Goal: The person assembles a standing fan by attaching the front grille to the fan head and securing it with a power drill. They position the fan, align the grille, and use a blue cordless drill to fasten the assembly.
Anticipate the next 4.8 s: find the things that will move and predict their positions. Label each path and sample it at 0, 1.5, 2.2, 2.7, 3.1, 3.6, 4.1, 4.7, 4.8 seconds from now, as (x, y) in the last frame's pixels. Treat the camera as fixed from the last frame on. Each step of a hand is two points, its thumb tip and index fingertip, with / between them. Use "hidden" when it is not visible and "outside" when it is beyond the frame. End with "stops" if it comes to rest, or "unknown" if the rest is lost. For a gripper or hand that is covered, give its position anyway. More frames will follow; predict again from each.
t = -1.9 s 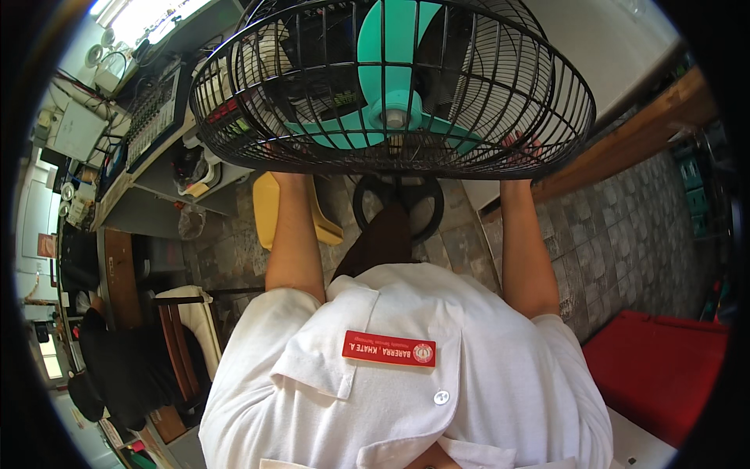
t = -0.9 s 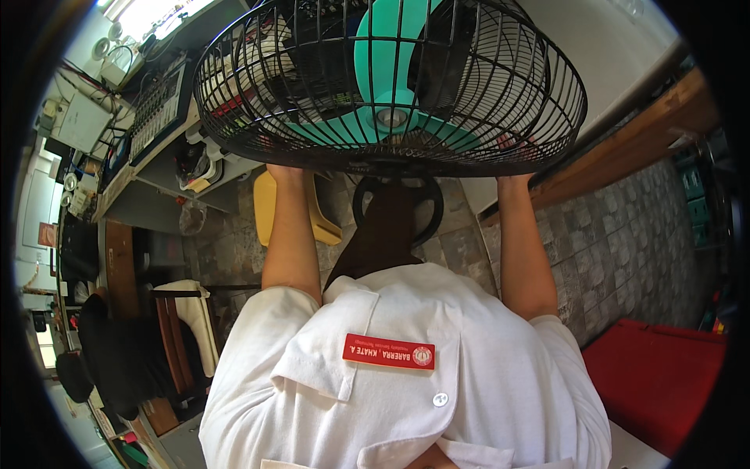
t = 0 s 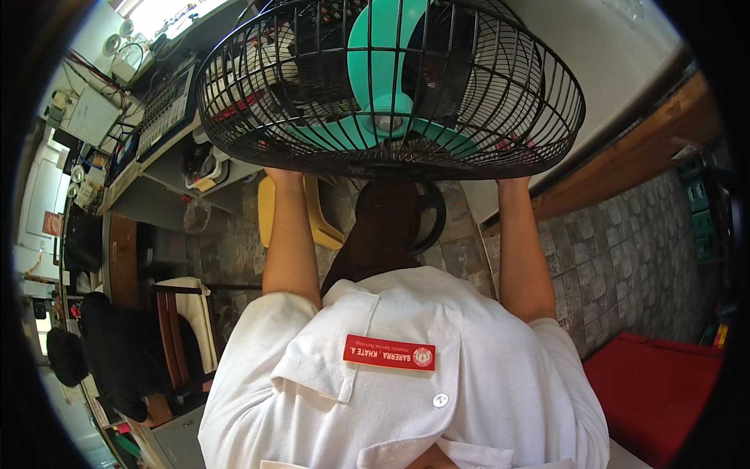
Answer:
black wire front fan grille: (390, 100) (387, 112) (392, 91) (394, 79) (391, 82) (392, 90) stops
left hand: (261, 141)/(271, 125) (251, 137)/(265, 123) (243, 108)/(248, 98) (235, 95)/(249, 85) (231, 90)/(250, 80) (238, 89)/(255, 83) (239, 95)/(254, 87) (235, 98)/(249, 89) (235, 98)/(249, 90)
right hand: (533, 145)/(524, 133) (533, 134)/(521, 132) (536, 141)/(521, 130) (552, 142)/(526, 122) (545, 131)/(525, 118) (542, 129)/(525, 119) (540, 129)/(523, 122) (543, 134)/(526, 127) (543, 134)/(527, 127)

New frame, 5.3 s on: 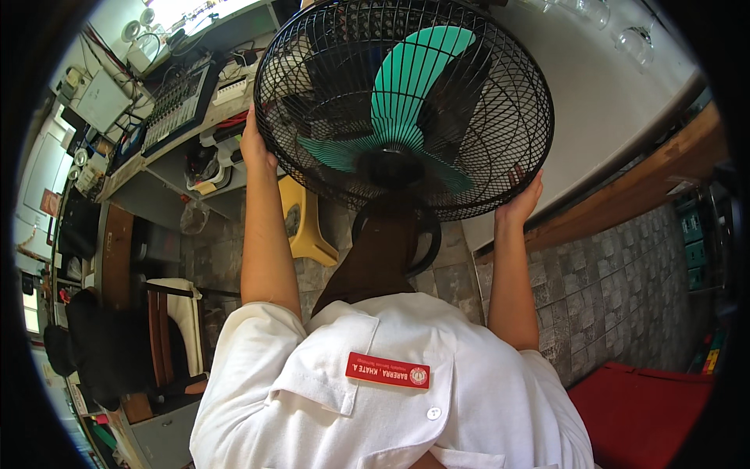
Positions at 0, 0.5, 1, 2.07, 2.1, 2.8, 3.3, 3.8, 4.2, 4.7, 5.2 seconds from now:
left hand: (251, 106)/(266, 100) (250, 106)/(266, 100) (249, 99)/(262, 93) (247, 98)/(258, 93) (247, 97)/(257, 92) (253, 72)/(259, 67) (254, 71)/(258, 68) (252, 73)/(257, 70) (266, 65)/(268, 62) (282, 51)/(283, 50) (294, 37)/(297, 37)
right hand: (544, 170)/(531, 168) (544, 171)/(530, 172) (544, 171)/(536, 164) (540, 164)/(531, 160) (540, 163)/(531, 160) (543, 154)/(538, 149) (546, 156)/(540, 151) (550, 161)/(544, 158) (554, 166)/(550, 160) (558, 162)/(554, 154) (562, 140)/(554, 134)

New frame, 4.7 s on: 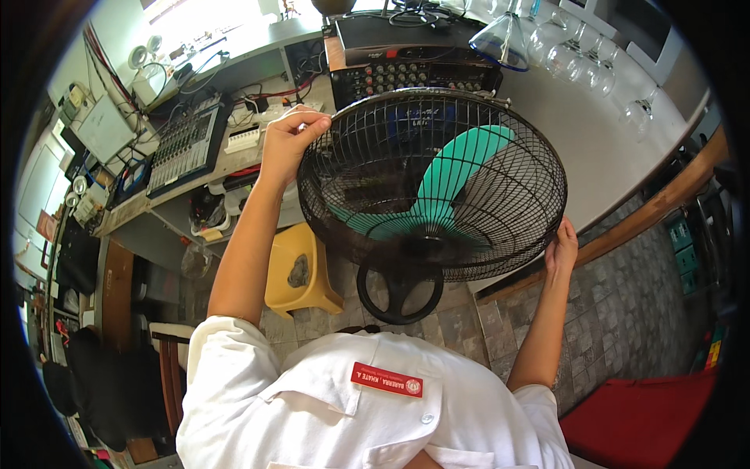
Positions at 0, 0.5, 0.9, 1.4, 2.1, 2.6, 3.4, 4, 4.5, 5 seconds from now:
black wire front fan grille: (431, 190) (434, 187) (436, 186) (440, 184) (436, 181) (435, 180) (447, 191) stops
left hand: (329, 124)/(328, 121) (345, 113)/(346, 111) (366, 104)/(368, 96) (383, 95)/(384, 86) (389, 87)/(390, 77) (392, 89)/(392, 80) (389, 87)/(388, 79) (385, 83)/(381, 75) (391, 87)/(389, 79) (391, 88)/(391, 81)
right hand: (561, 220)/(558, 212) (568, 205)/(559, 197) (563, 197)/(563, 190) (562, 181)/(562, 174) (558, 150)/(556, 139) (538, 122)/(536, 115) (520, 110)/(523, 109) (517, 105)/(519, 102) (505, 107)/(504, 102) (512, 103)/(514, 104)

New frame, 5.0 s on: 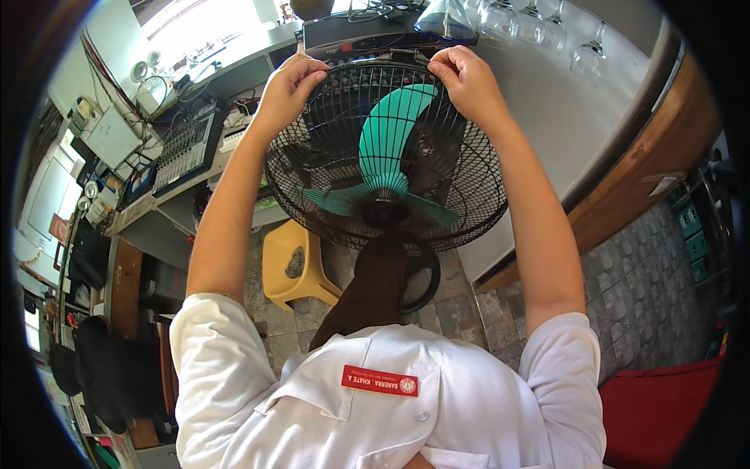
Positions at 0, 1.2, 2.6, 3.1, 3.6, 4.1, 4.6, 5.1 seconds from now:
left hand: (322, 74)/(325, 69) (324, 71)/(326, 66) (330, 75)/(328, 73) (337, 75)/(327, 76) (358, 69)/(353, 64) (373, 68)/(372, 58) (383, 66)/(385, 58) (388, 67)/(389, 63)

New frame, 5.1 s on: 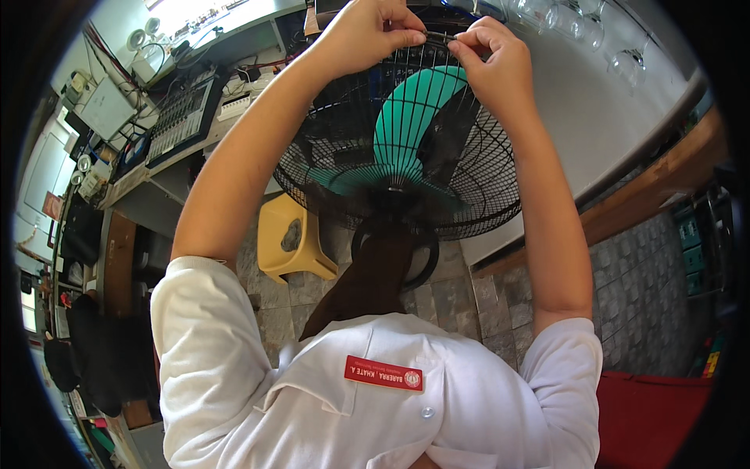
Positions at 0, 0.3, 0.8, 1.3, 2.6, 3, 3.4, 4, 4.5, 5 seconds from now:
black wire front fan grille: (398, 143) (400, 134) (377, 116) (374, 116) (387, 123) (393, 137) stops
left hand: (418, 38)/(419, 33) (425, 38)/(419, 29) (422, 43)/(417, 32) (427, 45)/(425, 34) (428, 34)/(425, 27) (426, 35)/(423, 27) (423, 35)/(427, 16) (395, 41)/(398, 30) (403, 43)/(407, 31) (396, 44)/(400, 33)
right hand: (451, 43)/(460, 43) (452, 42)/(462, 44) (454, 48)/(466, 50) (454, 49)/(466, 49) (458, 44)/(463, 39) (460, 41)/(463, 36) (456, 43)/(457, 38) (433, 47)/(444, 47) (433, 44)/(441, 46) (432, 47)/(424, 38)

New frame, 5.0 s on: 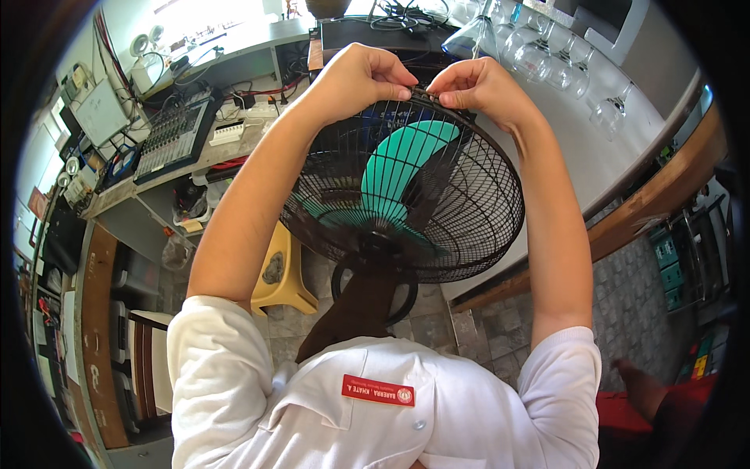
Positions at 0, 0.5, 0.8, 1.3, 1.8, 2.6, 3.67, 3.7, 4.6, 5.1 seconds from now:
black wire front fan grille: (398, 189) (400, 187) (397, 187) (401, 187) (403, 187) (393, 182) (383, 186) (384, 186) (405, 185) (400, 187)
left hand: (406, 97)/(410, 85) (410, 97)/(413, 87) (408, 98)/(413, 87) (419, 98)/(423, 88) (426, 102)/(430, 90) (432, 99)/(433, 86) (434, 104)/(429, 87) (434, 104)/(428, 87) (430, 92)/(425, 82) (428, 94)/(424, 81)
right hand: (438, 102)/(431, 92) (442, 101)/(439, 97) (437, 99)/(435, 95) (440, 93)/(437, 93) (438, 94)/(437, 92) (450, 97)/(452, 93) (456, 108)/(456, 99) (457, 108)/(457, 99) (439, 274)/(419, 261) (437, 269)/(423, 250)

